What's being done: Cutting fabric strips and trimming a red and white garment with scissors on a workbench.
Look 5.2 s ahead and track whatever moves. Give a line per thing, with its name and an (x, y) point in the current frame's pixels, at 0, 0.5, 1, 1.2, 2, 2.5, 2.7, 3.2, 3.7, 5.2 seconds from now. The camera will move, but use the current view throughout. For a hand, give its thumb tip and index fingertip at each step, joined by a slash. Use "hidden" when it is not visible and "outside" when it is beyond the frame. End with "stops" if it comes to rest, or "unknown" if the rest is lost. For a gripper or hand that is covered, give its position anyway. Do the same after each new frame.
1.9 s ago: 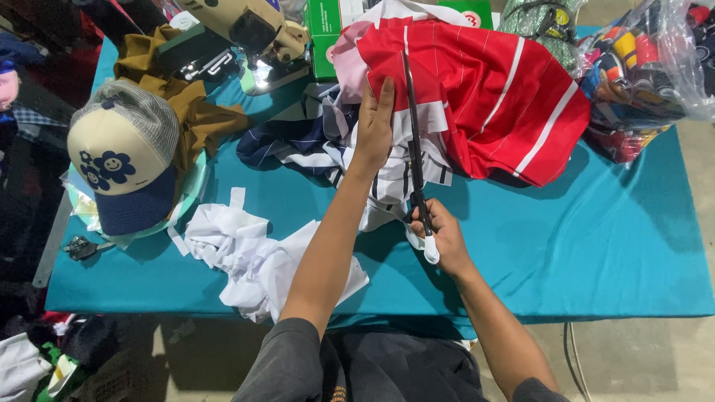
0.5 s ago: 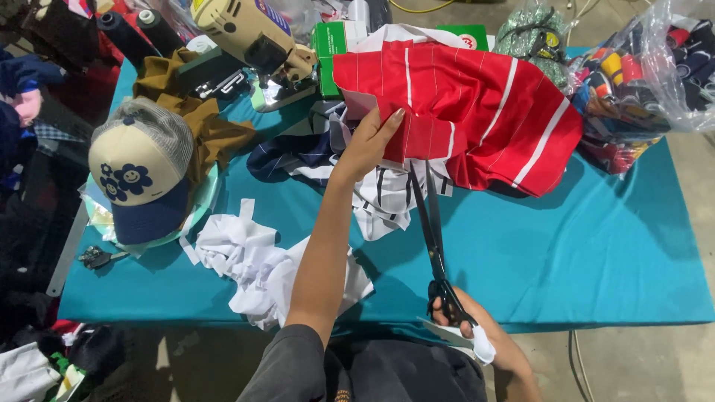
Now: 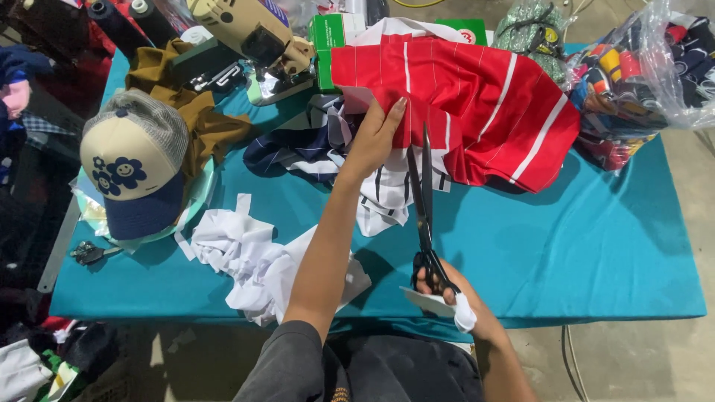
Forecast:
large black tailor's scissors: (425, 232) (416, 168) (413, 174) (415, 175) (410, 171) (409, 170) (408, 170) (401, 177) (413, 172) (399, 178)
left hand: (404, 104)/(406, 100) (398, 106)/(397, 87) (393, 118)/(395, 103) (392, 118)/(394, 112) (374, 99)/(371, 78) (378, 91)/(377, 81) (377, 92)/(377, 83) (374, 93)/(374, 97) (391, 98)/(392, 95) (360, 93)/(368, 87)
right hand: (445, 290)/(414, 276) (423, 228)/(408, 218) (430, 217)/(407, 221) (435, 213)/(409, 220) (417, 228)/(408, 218) (421, 228)/(407, 219) (421, 230)/(406, 221) (418, 234)/(399, 225) (433, 228)/(404, 220) (410, 238)/(401, 227)

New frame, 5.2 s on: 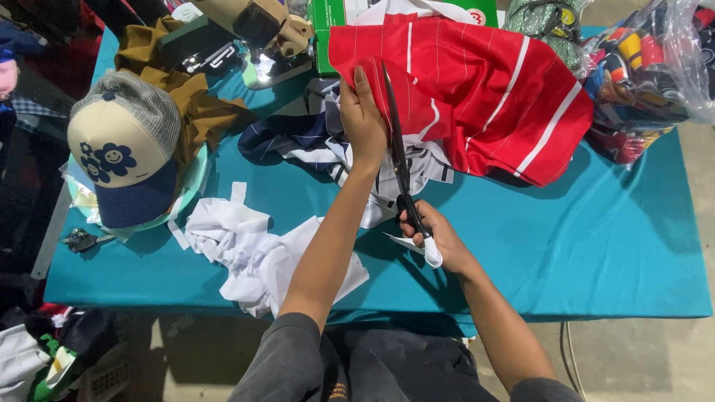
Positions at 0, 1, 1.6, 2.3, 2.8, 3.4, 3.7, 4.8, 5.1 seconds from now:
large black tailor's scissors: (400, 170) (400, 170) (402, 170) (410, 170) (411, 167) (411, 166) (409, 165) (425, 168) (421, 167)
left hand: (359, 78)/(368, 71) (357, 79)/(367, 71) (367, 74)/(377, 85) (374, 70)/(390, 81) (373, 72)/(387, 71) (369, 72)/(382, 71) (368, 71)/(382, 68) (402, 90)/(421, 92) (409, 92)/(418, 96)
right hand: (410, 233)/(401, 221) (406, 229)/(403, 224) (415, 234)/(403, 223) (419, 232)/(403, 217) (416, 227)/(405, 218) (409, 221)/(406, 218) (410, 222)/(405, 219) (419, 222)/(412, 211) (421, 221)/(413, 209)

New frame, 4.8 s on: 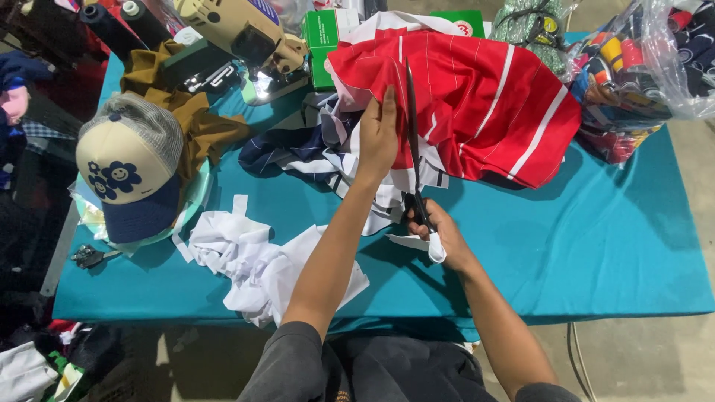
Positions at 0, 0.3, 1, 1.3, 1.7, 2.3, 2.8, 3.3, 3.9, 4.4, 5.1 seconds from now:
large black tailor's scissors: (417, 173) (413, 172) (411, 172) (412, 173) (412, 172) (413, 172) (412, 171) (466, 245) (456, 256) (430, 251) (421, 207)
left hand: (390, 100)/(408, 100) (396, 101)/(406, 105) (378, 94)/(396, 110) (376, 95)/(392, 112) (377, 93)/(393, 110) (376, 90)/(396, 101) (376, 93)/(394, 102) (364, 88)/(385, 79) (411, 105)/(397, 124) (388, 89)/(394, 106) (393, 96)/(406, 110)
right hand: (413, 225)/(406, 215) (414, 224)/(407, 214) (415, 227)/(406, 216) (412, 226)/(406, 216) (408, 221)/(407, 217) (406, 219)/(409, 218) (404, 219)/(409, 220) (507, 317)/(492, 301) (483, 319)/(450, 302) (455, 313)/(430, 303) (437, 276)/(406, 252)

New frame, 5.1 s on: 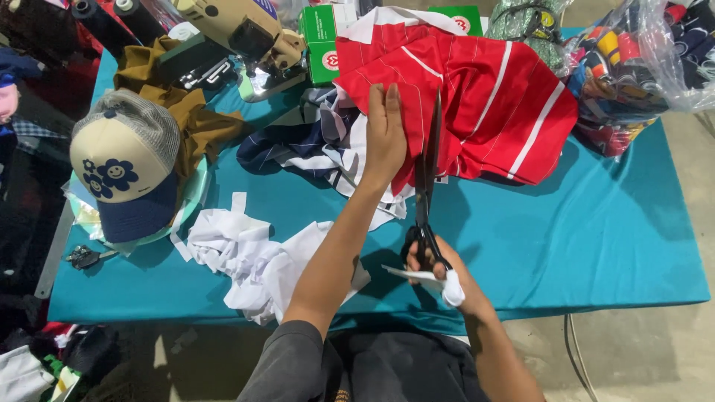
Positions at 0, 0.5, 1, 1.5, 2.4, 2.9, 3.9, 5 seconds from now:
large black tailor's scissors: (423, 203) (403, 172) (400, 174) (404, 172) (405, 171) (408, 168) (407, 168) (430, 165)
left hand: (395, 91)/(408, 105) (373, 71)/(384, 83) (382, 75)/(387, 81) (361, 76)/(387, 89) (366, 78)/(393, 100) (369, 80)/(395, 101) (365, 78)/(387, 87) (415, 95)/(440, 110)
right hand: (441, 271)/(408, 249) (409, 230)/(399, 217) (411, 231)/(398, 222) (414, 231)/(398, 222) (412, 230)/(401, 220) (409, 228)/(403, 218) (409, 220)/(407, 222) (439, 222)/(416, 209)

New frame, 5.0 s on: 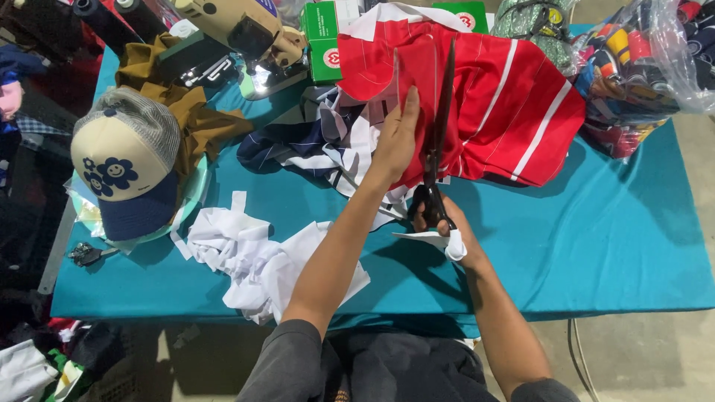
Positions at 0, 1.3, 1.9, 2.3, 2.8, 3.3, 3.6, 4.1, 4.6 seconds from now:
large black tailor's scissors: (431, 165) (433, 162) (434, 159) (437, 175) (482, 239) (465, 251) (441, 252) (435, 232) (423, 189)
left hand: (415, 94)/(441, 109) (419, 105)/(443, 107) (418, 107)/(440, 107) (404, 101)/(423, 99) (353, 94)/(387, 76) (387, 105)/(392, 92) (382, 112)/(395, 98) (388, 99)/(391, 91) (399, 99)/(398, 112)
right hand: (439, 224)/(417, 210) (426, 211)/(420, 213) (425, 209)/(419, 214) (442, 227)/(422, 225) (513, 300)/(476, 293) (487, 319)/(458, 300) (461, 320)/(444, 305) (451, 299)/(435, 280) (436, 257)/(420, 238)

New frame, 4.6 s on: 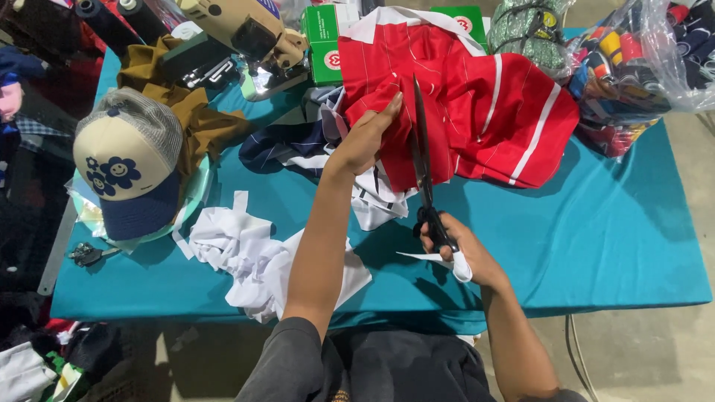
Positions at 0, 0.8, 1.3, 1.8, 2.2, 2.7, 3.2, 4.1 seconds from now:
left hand: (400, 98)/(398, 111) (410, 112)/(395, 99) (395, 87)/(399, 102) (380, 84)/(392, 83) (378, 84)/(390, 76) (377, 87)/(391, 82) (386, 91)/(395, 82) (394, 96)/(408, 100)
right hand: (438, 251)/(422, 234) (435, 238)/(414, 229) (431, 234)/(413, 225) (425, 233)/(419, 221) (426, 230)/(421, 223) (424, 232)/(423, 225) (430, 235)/(424, 229) (429, 237)/(427, 229)

